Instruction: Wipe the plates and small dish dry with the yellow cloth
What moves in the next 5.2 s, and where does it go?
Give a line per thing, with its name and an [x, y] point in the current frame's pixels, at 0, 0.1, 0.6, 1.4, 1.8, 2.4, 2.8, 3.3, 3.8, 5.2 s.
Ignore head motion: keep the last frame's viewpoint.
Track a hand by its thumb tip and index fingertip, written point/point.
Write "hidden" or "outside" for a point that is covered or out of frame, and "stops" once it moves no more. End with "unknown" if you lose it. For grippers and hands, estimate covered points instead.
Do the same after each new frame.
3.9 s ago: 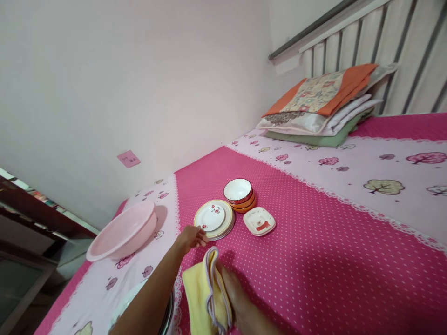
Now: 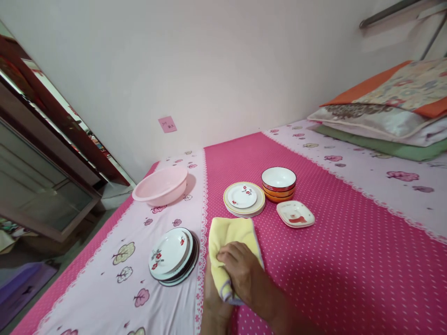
yellow cloth with lilac trim: [232, 244] [237, 238] [233, 239] [238, 247] [221, 258] [241, 242] [234, 259] [234, 261] [237, 256] [244, 262]
small white plate with red flowers: [220, 248] [219, 248] [212, 246] [223, 249] [206, 242] [229, 261] [217, 249] [217, 248] [224, 259] [222, 244]
left hand: [214, 250]/[222, 239] [220, 251]/[227, 240] [202, 249]/[212, 235] [210, 249]/[218, 236] [203, 251]/[214, 238] [223, 251]/[234, 241] [205, 249]/[213, 238] [206, 248]/[214, 236] [217, 246]/[229, 238] [210, 243]/[221, 236]
right hand: [223, 266]/[214, 263] [226, 260]/[216, 254] [232, 257]/[226, 256] [244, 245]/[234, 231] [226, 272]/[214, 271] [242, 240]/[232, 225] [239, 243]/[238, 227] [239, 246]/[240, 228] [243, 239]/[237, 223] [241, 238]/[242, 226]

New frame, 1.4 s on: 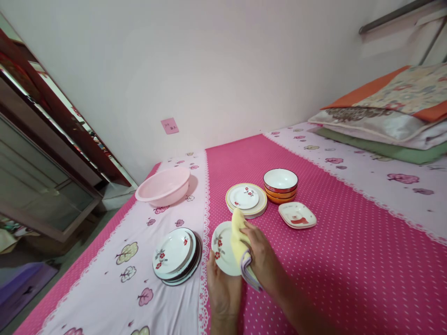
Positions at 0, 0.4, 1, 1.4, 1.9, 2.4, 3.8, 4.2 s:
yellow cloth with lilac trim: [241, 247] [225, 258] [245, 242] [238, 258] [237, 261] [241, 256] [247, 261] [242, 245]
small white plate with red flowers: [227, 248] [210, 242] [233, 260] [221, 248] [220, 247] [228, 258] [226, 243] hidden
left hand: [214, 249]/[222, 236] [206, 250]/[217, 238] [227, 251]/[238, 240] [209, 249]/[217, 238] [210, 247]/[218, 236] [221, 245]/[233, 238] [214, 243]/[224, 236] unknown
right hand: [247, 245]/[238, 231] [230, 271]/[218, 270] [246, 240]/[236, 225] [242, 243]/[240, 227] [243, 246]/[242, 228] [246, 239]/[240, 223] [244, 238]/[245, 227] [249, 242]/[241, 229]

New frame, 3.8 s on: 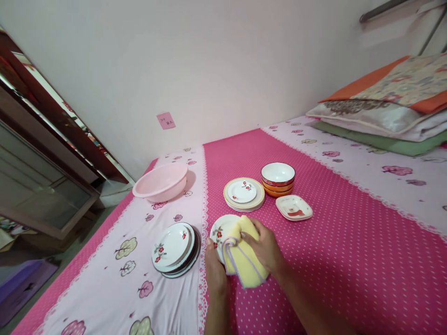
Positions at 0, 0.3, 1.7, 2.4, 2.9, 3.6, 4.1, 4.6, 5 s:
yellow cloth with lilac trim: [244, 253] [240, 237] [239, 253] [236, 260] [221, 254] [240, 248] [224, 257] [235, 243] [237, 247]
small white plate with red flowers: [223, 236] hidden [216, 244] [223, 240] [224, 242] [226, 246] [208, 244] [217, 245] [223, 245]
right hand: [242, 231]/[243, 220] [246, 235]/[239, 222] [241, 241]/[239, 235] [234, 240]/[226, 223] [219, 261]/[218, 237] [240, 231]/[233, 233] [227, 253]/[223, 252] [230, 249]/[221, 229] [237, 239]/[230, 226]

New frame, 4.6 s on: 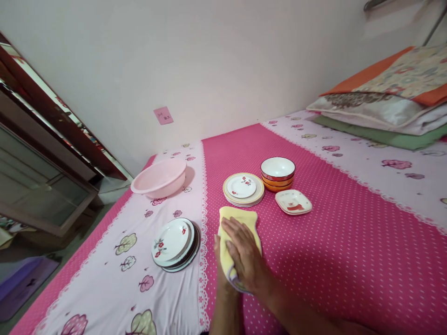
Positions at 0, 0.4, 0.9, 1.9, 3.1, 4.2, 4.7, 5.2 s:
yellow cloth with lilac trim: [235, 237] [237, 242] [224, 239] [231, 248] hidden [224, 245] [228, 244] [229, 247]
small white plate with red flowers: [216, 239] [223, 239] [202, 234] [217, 202] [238, 184] [243, 183] stops
left hand: [220, 237]/[230, 221] [214, 239]/[227, 224] [194, 233]/[216, 225] [209, 208]/[204, 214] [230, 183]/[225, 183] [198, 234]/[196, 236] unknown
right hand: [230, 243]/[221, 223] [236, 234]/[229, 221] [226, 264]/[216, 231] [234, 226]/[227, 233] unknown

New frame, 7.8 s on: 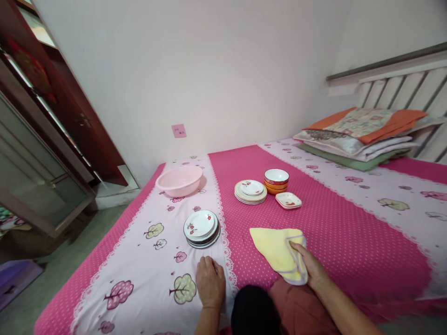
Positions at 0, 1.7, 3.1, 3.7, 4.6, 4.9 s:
yellow cloth with lilac trim: hidden [280, 253] [259, 241] [259, 245] [262, 236] [258, 219]
small white plate with red flowers: [199, 223] hidden hidden hidden [254, 210] [251, 215]

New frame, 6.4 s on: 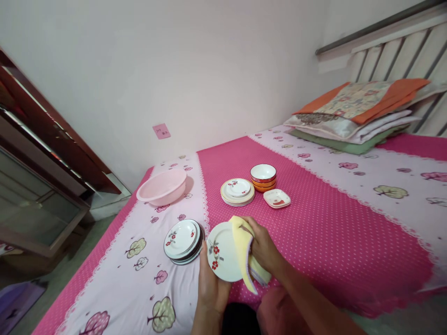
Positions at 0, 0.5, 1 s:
yellow cloth with lilac trim: [244, 249] [242, 248] [251, 281]
small white plate with red flowers: [226, 251] [243, 283] [231, 294]
left hand: [210, 240]/[223, 231] [246, 259]/[248, 258] [243, 266]/[243, 273]
right hand: [241, 226]/[235, 221] [239, 238]/[232, 224] [238, 279]/[232, 252]

